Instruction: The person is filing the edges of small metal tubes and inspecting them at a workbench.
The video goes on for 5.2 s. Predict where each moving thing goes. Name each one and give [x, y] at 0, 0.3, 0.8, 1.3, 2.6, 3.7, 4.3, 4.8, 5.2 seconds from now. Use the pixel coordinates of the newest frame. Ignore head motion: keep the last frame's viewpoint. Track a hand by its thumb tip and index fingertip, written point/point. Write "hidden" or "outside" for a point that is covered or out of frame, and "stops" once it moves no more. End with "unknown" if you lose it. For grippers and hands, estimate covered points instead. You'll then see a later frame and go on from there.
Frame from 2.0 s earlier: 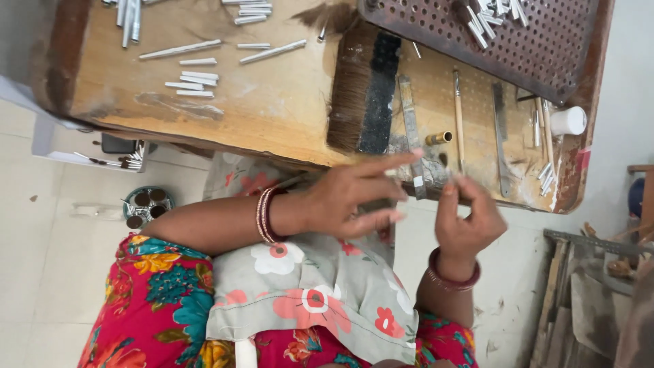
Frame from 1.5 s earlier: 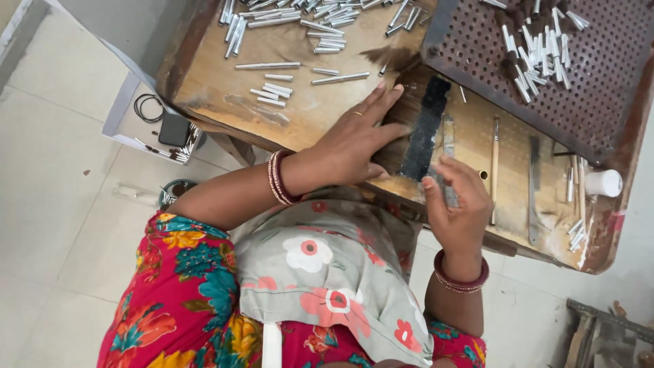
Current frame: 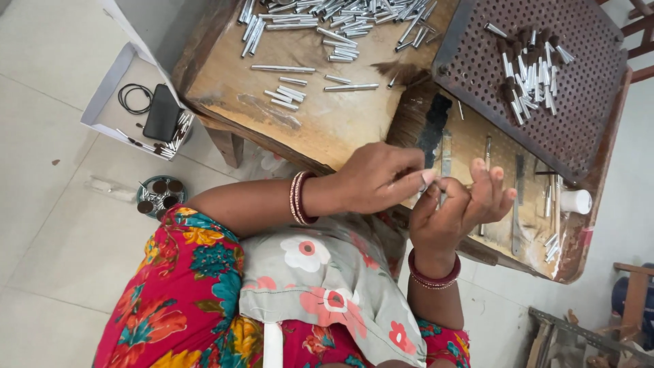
tuft of brown bristles: [431, 182] [439, 196] [490, 188] [485, 183] hidden hidden [479, 207] [464, 204] [465, 209]
left hand: [427, 179]/[412, 178] [437, 194]/[433, 190] [420, 245]/[456, 203] [470, 185]/[503, 154] [394, 116]/[390, 103] [428, 140]/[425, 124] [473, 203]/[466, 198] [463, 205]/[452, 204] [355, 41]/[358, 38]
right hand: [437, 184]/[443, 182] [431, 202]/[441, 183] [503, 186]/[501, 186] [490, 181]/[489, 182] [456, 177]/[473, 182] [475, 180]/[480, 179] [496, 222]/[487, 212] [462, 207]/[463, 204] [508, 222]/[506, 214]

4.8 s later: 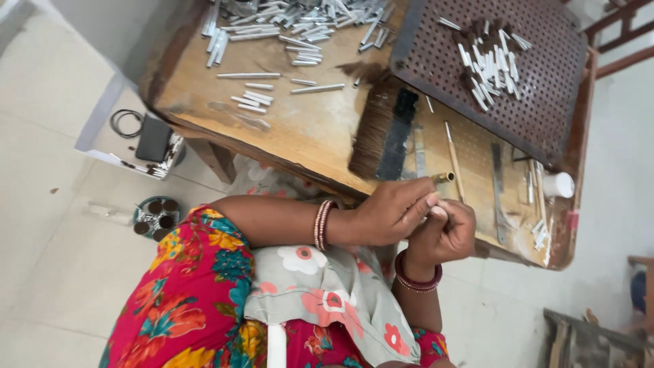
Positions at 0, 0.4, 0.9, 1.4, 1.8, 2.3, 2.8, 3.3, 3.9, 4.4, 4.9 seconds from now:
wooden stick with metal tip: [454, 162] [454, 162] [454, 162] [454, 162] [454, 162] [454, 162] [454, 162] [454, 162] [476, 180] [417, 204] [474, 176]
silver metal tube: hidden hidden hidden [425, 208] [426, 210] [416, 205] [417, 209] [419, 217] [392, 148] [392, 152] [410, 187]
tuft of brown bristles: [437, 201] [439, 206] [441, 212] [438, 216] [439, 217] hidden hidden hidden hidden hidden [409, 179]
left hand: [435, 202]/[425, 202] [324, 56]/[327, 53] [388, 162]/[416, 151] [412, 209]/[419, 198] [412, 211]/[422, 200] [406, 209]/[415, 200] [412, 214]/[411, 206] [412, 222]/[417, 212] [393, 154]/[396, 154] [393, 159]/[396, 158] [411, 194]/[407, 195]
right hand: [436, 204]/[439, 202] [481, 215]/[481, 208] [460, 210]/[457, 205] [454, 222]/[445, 212] [448, 224]/[445, 214] [411, 231]/[438, 201] [414, 255]/[442, 198] [431, 241]/[449, 205] [479, 202]/[483, 201] [427, 227]/[435, 223] [464, 206]/[476, 196]

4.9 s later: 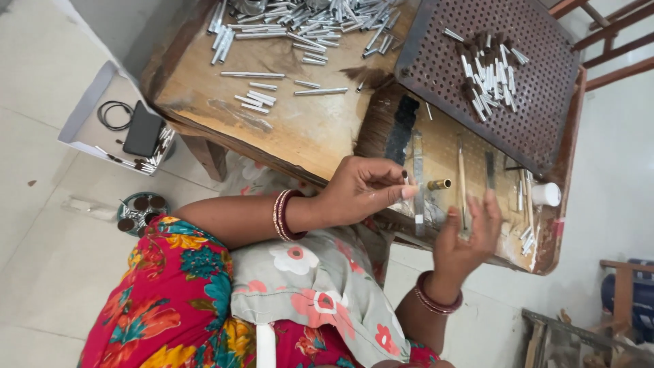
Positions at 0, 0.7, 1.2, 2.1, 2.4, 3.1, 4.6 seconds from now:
silver metal tube: [406, 182] [411, 212] [414, 207] [424, 242] [425, 242] hidden hidden
tuft of brown bristles: [405, 174] [413, 186] [418, 194] [423, 230] [424, 230] hidden hidden
left hand: [407, 188]/[402, 189] [413, 196]/[407, 198] [414, 217]/[409, 214] [386, 260]/[379, 240] [388, 257]/[379, 240] [357, 144]/[358, 121] [383, 166]/[376, 145]
right hand: [459, 201]/[471, 192] [409, 225]/[415, 216] [407, 216]/[411, 215] [428, 250]/[430, 241] [428, 248]/[427, 240] [461, 145]/[466, 138] [417, 180]/[423, 179]

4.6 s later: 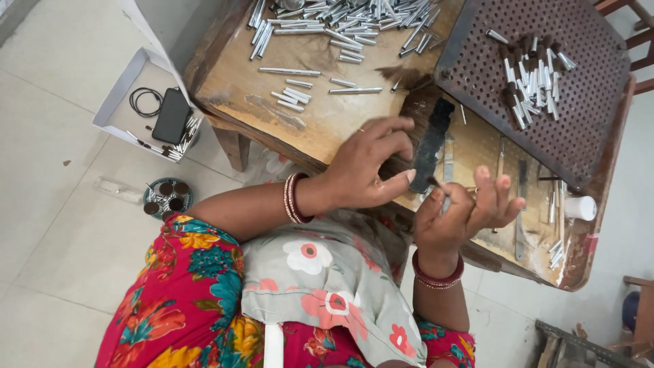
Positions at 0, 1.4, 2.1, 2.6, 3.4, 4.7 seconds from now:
tuft of brown bristles: [433, 182] [487, 186] [489, 184] [485, 189] [483, 184] [467, 203]
left hand: [407, 174]/[402, 153] [467, 190]/[508, 162] [478, 184]/[518, 140] [415, 138]/[411, 125] [413, 138]/[408, 124] [468, 203]/[453, 203]
right hand: [440, 190]/[445, 189] [489, 187]/[490, 185] [477, 191]/[505, 173] [465, 184]/[479, 181] [462, 183]/[476, 184] [467, 207]/[471, 201]

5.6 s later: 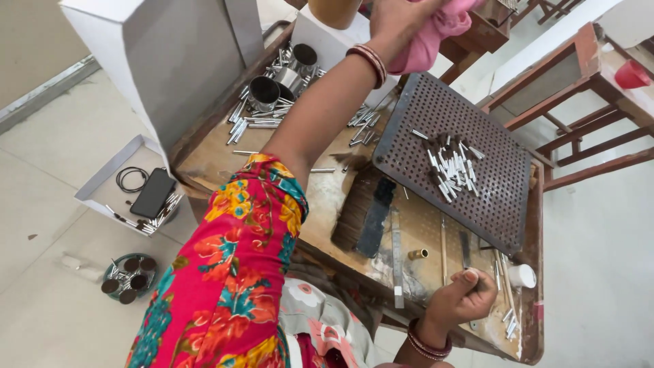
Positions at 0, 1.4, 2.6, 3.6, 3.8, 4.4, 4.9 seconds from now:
pink cloth: [437, 31] [416, 157] stops
left hand: outside/[413, 4] [326, 142]/[330, 142] [395, 262]/[400, 263] [394, 266]/[400, 269] [393, 266]/[398, 269] [388, 265]/[393, 265] [391, 271]/[395, 272]
right hand: [474, 272]/[471, 274] [472, 263]/[471, 265] [420, 288]/[419, 279] [398, 282]/[410, 280] [395, 280]/[409, 277] [400, 287]/[417, 282] [377, 326]/[434, 284]

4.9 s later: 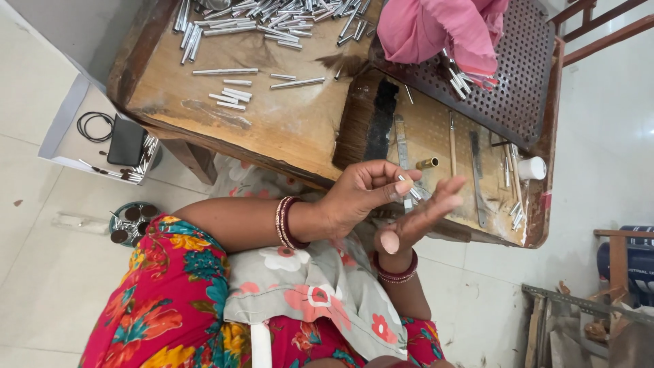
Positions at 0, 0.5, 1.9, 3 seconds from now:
wooden stick with metal tip: [453, 148] [454, 149] [459, 167] [459, 167]
silver metal tube: [411, 188] [391, 163] [403, 186] [403, 200]
left hand: [404, 185]/[407, 186] [387, 167]/[379, 164] [402, 191]/[392, 186] [404, 206]/[403, 201]
right hand: [388, 245]/[454, 197] [456, 163]/[463, 164] [413, 210]/[425, 194] [401, 211]/[407, 206]

